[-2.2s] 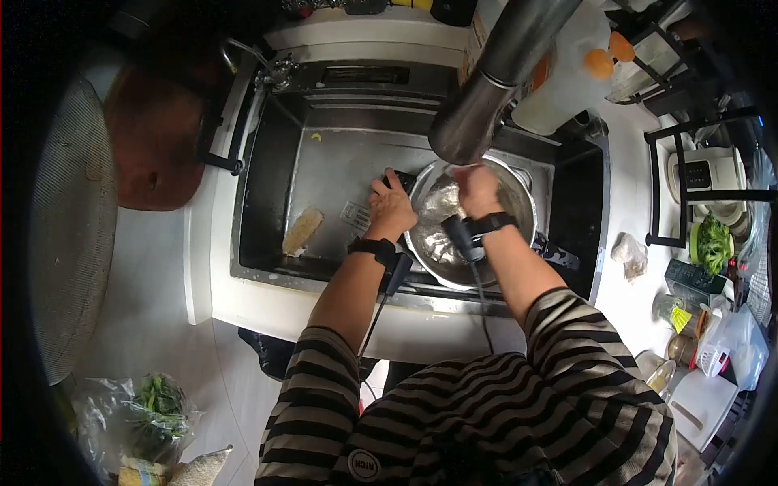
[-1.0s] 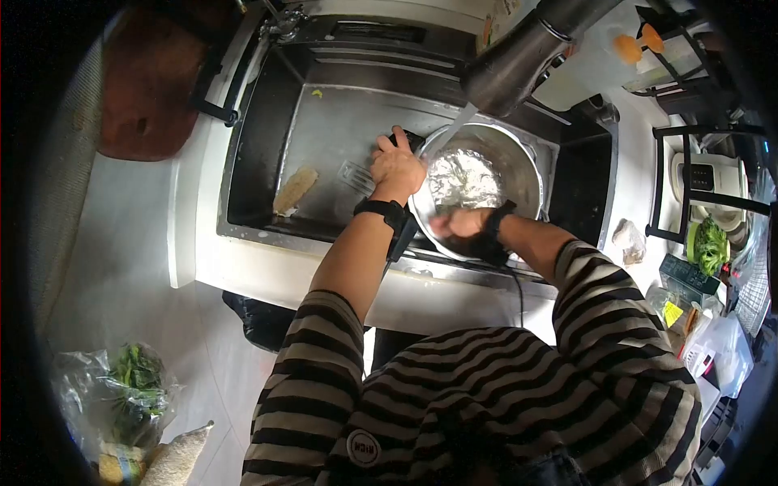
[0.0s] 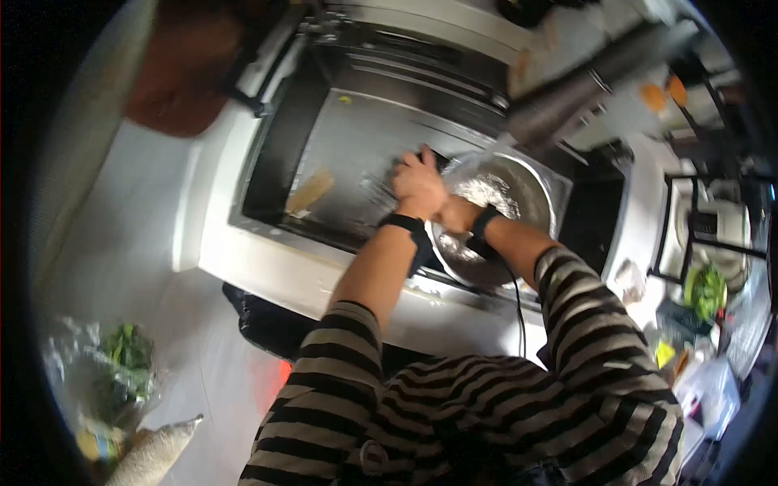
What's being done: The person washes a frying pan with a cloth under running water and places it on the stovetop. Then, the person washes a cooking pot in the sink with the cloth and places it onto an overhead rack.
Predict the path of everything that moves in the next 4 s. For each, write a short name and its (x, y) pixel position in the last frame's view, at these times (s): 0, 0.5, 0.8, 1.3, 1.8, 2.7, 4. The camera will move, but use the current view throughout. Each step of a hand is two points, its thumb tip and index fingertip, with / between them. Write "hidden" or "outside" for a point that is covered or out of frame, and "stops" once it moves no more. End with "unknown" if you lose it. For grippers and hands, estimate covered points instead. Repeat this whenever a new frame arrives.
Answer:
small white cloth: hidden hidden hidden (488, 152) (471, 162) (482, 148) (472, 211)
left hand: (447, 180)/(418, 147) (448, 196)/(412, 156) (450, 205)/(425, 175) (450, 158)/(444, 157) (449, 109)/(486, 124) (472, 126)/(480, 127) (482, 157)/(482, 173)
right hand: (431, 218)/(430, 212) (477, 213)/(477, 201) (435, 201)/(425, 214) (513, 139)/(493, 131) (470, 148)/(465, 140) (475, 164)/(475, 129) (568, 218)/(573, 222)

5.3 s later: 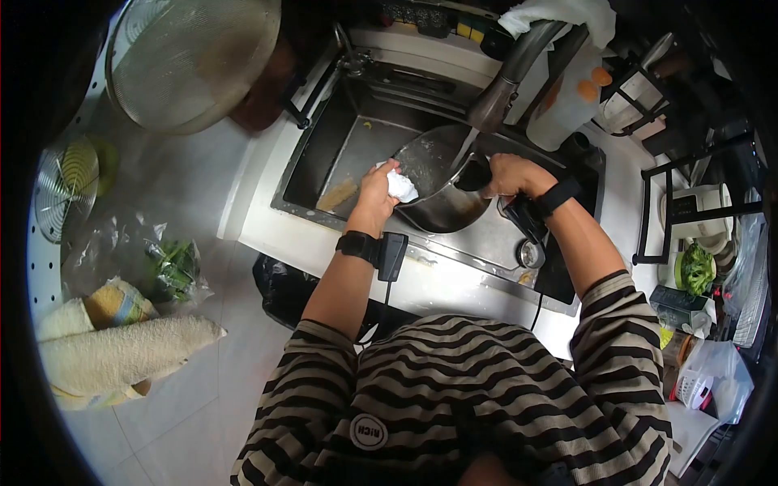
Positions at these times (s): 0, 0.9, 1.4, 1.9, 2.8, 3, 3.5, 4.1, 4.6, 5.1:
steel cooking pot with black handle: (440, 180) (423, 179) (439, 185) (429, 188) (444, 174) (453, 172) (517, 217) (594, 244) (637, 275) (702, 313)
small white cloth: (400, 185) (371, 185) (361, 186) (345, 198) (350, 202) (360, 196) (396, 200) (439, 212) (438, 225) (429, 235)
left hand: (392, 160)/(393, 162) (361, 162)/(366, 163) (350, 164)/(354, 165) (330, 173)/(336, 173) (337, 177)/(342, 178) (351, 170)/(354, 169) (390, 173)/(395, 174) (441, 185)/(445, 188) (440, 197)/(444, 199) (431, 203)/(431, 205)
right hand: (490, 196)/(504, 193) (490, 230)/(494, 212) (490, 234)/(501, 229) (485, 214)/(491, 214) (492, 237)/(459, 236) (490, 232)/(486, 235) (553, 307)/(542, 301) (572, 389)/(562, 371) (597, 442)/(588, 425) outside

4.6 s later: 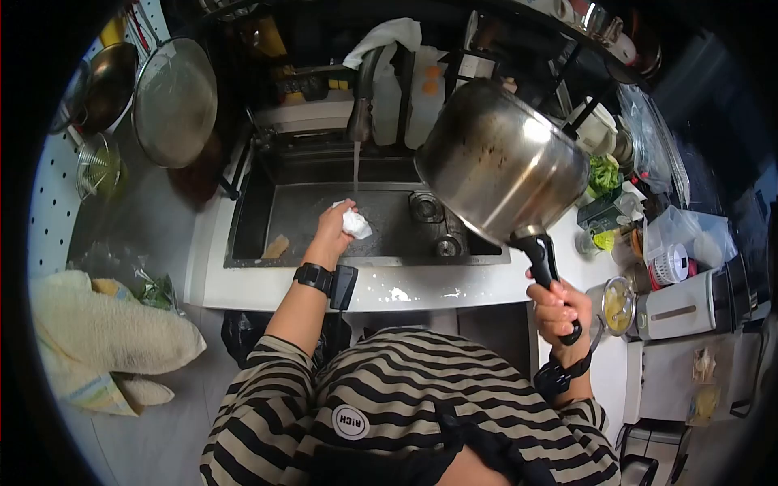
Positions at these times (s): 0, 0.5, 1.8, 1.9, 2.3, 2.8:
steel cooking pot with black handle: (501, 164) (573, 134) hidden hidden hidden hidden
small white cloth: (355, 222) (349, 228) (396, 195) (393, 197) (346, 196) (326, 190)
left hand: (348, 200)/(353, 202) (342, 202)/(342, 204) (393, 170)/(391, 169) (391, 172)/(388, 170) (342, 172)/(338, 170) (315, 166)/(316, 165)
right hand: (559, 284)/(535, 273) (610, 294)/(592, 284) unknown

